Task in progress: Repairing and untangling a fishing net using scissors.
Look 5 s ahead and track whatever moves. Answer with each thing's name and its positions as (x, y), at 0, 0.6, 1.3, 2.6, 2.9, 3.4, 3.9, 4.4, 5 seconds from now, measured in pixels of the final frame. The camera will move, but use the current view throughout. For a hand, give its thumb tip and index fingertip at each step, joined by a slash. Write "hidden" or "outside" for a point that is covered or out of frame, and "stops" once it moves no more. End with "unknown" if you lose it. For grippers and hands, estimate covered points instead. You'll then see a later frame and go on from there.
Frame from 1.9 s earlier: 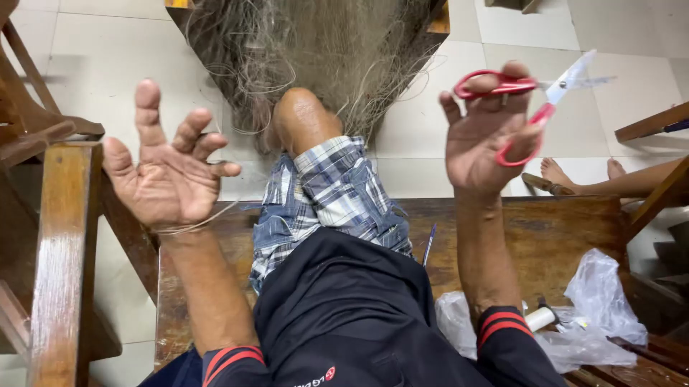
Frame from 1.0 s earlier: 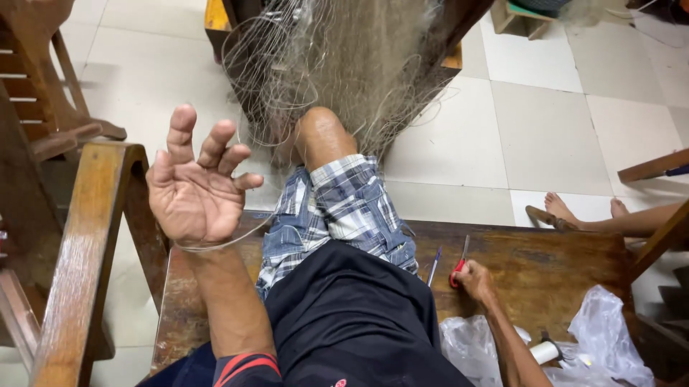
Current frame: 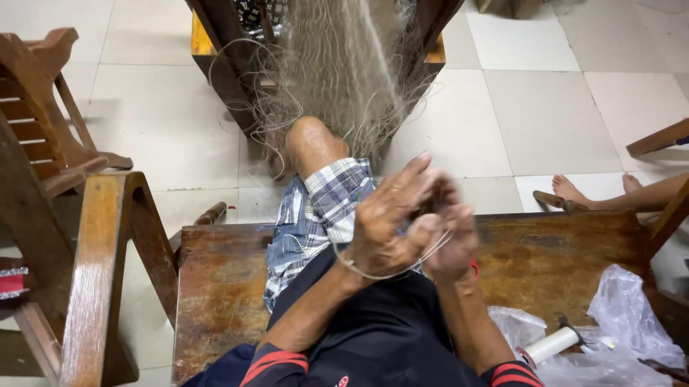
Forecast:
tangled nylon fishing net: (344, 75) (348, 69) (349, 65) (310, 85) (309, 76) (301, 77) (308, 75) (306, 67) (286, 63)
left hand: (437, 222)/(436, 174) (275, 128)/(275, 115) (62, 138)/(81, 85) (181, 201)/(156, 151) (131, 200)/(134, 156) (144, 179)/(133, 155) (152, 188)/(142, 170) (157, 195)/(141, 175) (115, 197)/(90, 172)
right hand: (463, 213)/(412, 189) (585, 170)/(565, 159) (580, 154)/(552, 140) (500, 149)/(496, 148) (480, 152)/(482, 147) (542, 130)/(542, 129) (457, 163)/(456, 157) (428, 137)/(445, 117) (301, 71)/(293, 51)

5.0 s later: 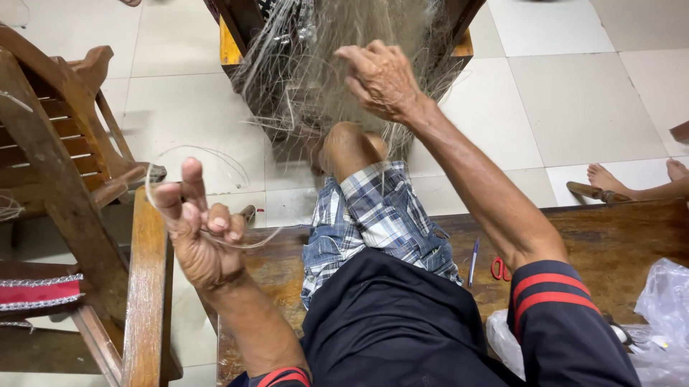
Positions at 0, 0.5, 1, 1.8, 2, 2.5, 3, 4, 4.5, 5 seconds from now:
tangled nylon fishing net: (339, 70) (346, 65) (347, 66) (348, 63) (353, 62) (368, 62) (366, 67) (371, 62) (354, 67) (352, 79)
left hand: (190, 209)/(170, 187) (145, 189)/(120, 170) (143, 188)/(123, 168) (159, 200)/(145, 174) (154, 214)/(140, 186) (215, 202)/(207, 163) (313, 230)/(295, 189) (252, 168)/(249, 156) (199, 156)/(201, 150) (217, 170)/(221, 169)
right hand: (347, 75)/(339, 56) (423, 67)/(408, 38) (429, 64)/(418, 37) (416, 83)/(402, 43) (417, 93)/(401, 51) (385, 181)/(388, 186) (422, 199)/(370, 170) (603, 177)/(580, 169) (613, 157)/(594, 153) (611, 148)/(590, 138)

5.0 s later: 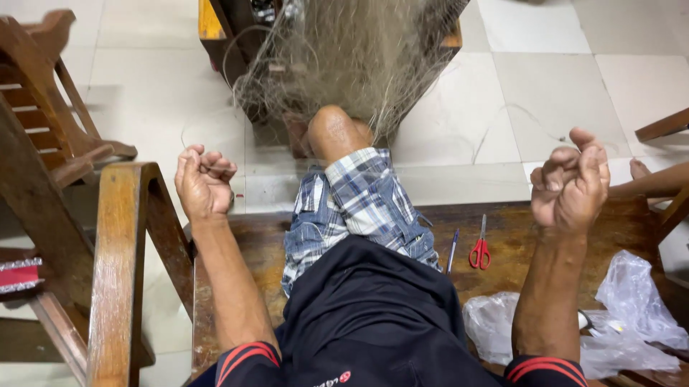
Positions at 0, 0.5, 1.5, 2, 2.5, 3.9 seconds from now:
tangled nylon fishing net: (344, 59) (346, 81) (338, 101) (339, 96) (335, 90) (352, 77)
left hand: (195, 149)/(200, 148) (174, 150)/(182, 151) (143, 133)/(152, 133) (137, 132)/(149, 138) (144, 127)/(154, 136) (374, 213)/(379, 210)
right hand: (594, 145)/(575, 134) (550, 148)/(536, 141) (532, 153)/(516, 151) (542, 148)/(528, 148) (533, 145)/(520, 154) (457, 213)/(423, 212)

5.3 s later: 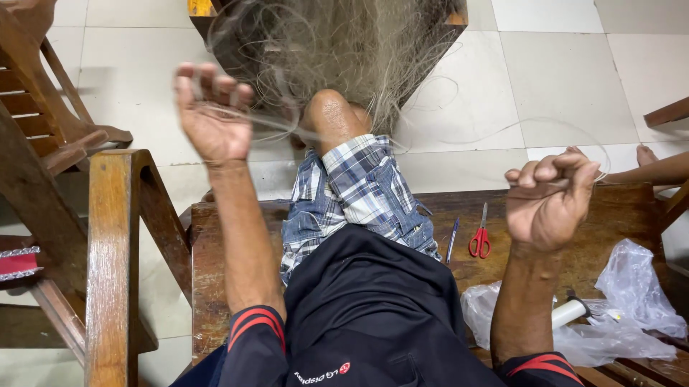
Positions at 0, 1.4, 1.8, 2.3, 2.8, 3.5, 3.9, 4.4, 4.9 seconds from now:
tangled nylon fishing net: (339, 59) (343, 53) (339, 56) (340, 53) (347, 56) (356, 59) (354, 61) stops
left hand: (177, 78)/(187, 65) (125, 128)/(150, 139) (124, 135)/(150, 138) (148, 161)/(170, 155) (294, 183)/(316, 173) (424, 219)/(435, 198) (327, 153)/(348, 150) (202, 134)/(224, 127) (218, 178)/(235, 175)
right hand: (599, 167)/(563, 163) (534, 159)/(520, 159) (521, 156)/(512, 157) (492, 161)/(483, 156) (433, 192)/(451, 172) (434, 205)/(421, 198) (490, 200)/(475, 194) (506, 179)/(494, 172) (510, 160)/(499, 154)

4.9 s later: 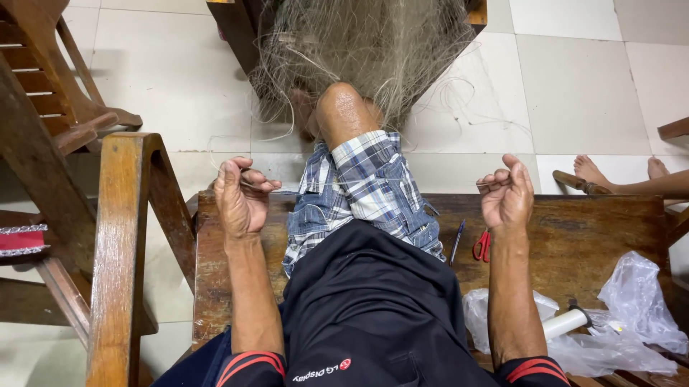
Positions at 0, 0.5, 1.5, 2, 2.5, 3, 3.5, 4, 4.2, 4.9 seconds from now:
left hand: (227, 164)/(245, 162) (230, 169)/(246, 163) (379, 207)/(395, 202) (422, 209)/(434, 199) (387, 165)/(405, 167) (219, 141)/(238, 136) (193, 148)/(193, 139) (186, 141)/(192, 138) (168, 142)/(174, 141) (212, 164)/(221, 162)
right hand: (520, 163)/(510, 156) (497, 156)/(488, 151) (513, 157)/(482, 169) (462, 203)/(414, 182) (509, 198)/(477, 188) (526, 177)/(498, 173) (541, 174)/(513, 168) (544, 175)/(516, 169) (544, 174)/(516, 168) (518, 141)/(504, 142)

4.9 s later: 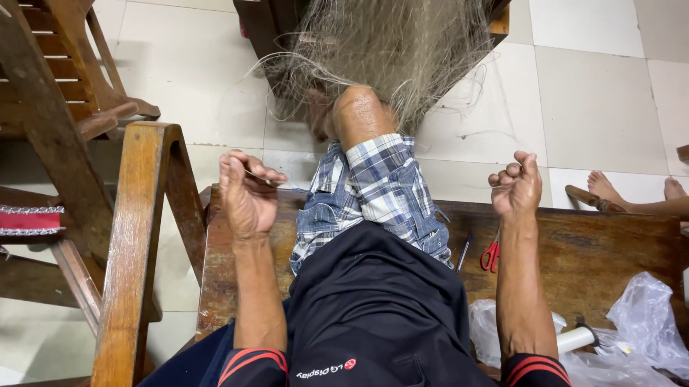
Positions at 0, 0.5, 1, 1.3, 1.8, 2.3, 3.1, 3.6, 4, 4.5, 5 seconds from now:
tangled nylon fishing net: (388, 56) (389, 65) (392, 69) (389, 70) (389, 64) (390, 64) (382, 63) (383, 59) (374, 49) (380, 50) (371, 55)
left hand: (231, 159)/(241, 157) (312, 173)/(313, 168) (340, 174)/(344, 170) (349, 177)/(353, 173) (391, 192)/(394, 191) (403, 199)/(405, 201) (204, 51)/(235, 62) (172, 81)/(196, 79) (58, 20)/(100, 17) (2, 0)/outside (251, 160)/(256, 161)
right hand: (536, 154)/(521, 153) (522, 156)/(512, 154) (394, 208)/(387, 194) (388, 192)/(383, 178) (403, 197)/(404, 191) (408, 209)/(407, 203) (479, 204)/(480, 201) (483, 208)/(484, 203) (557, 227)/(558, 219) outside (628, 181)/(633, 185)

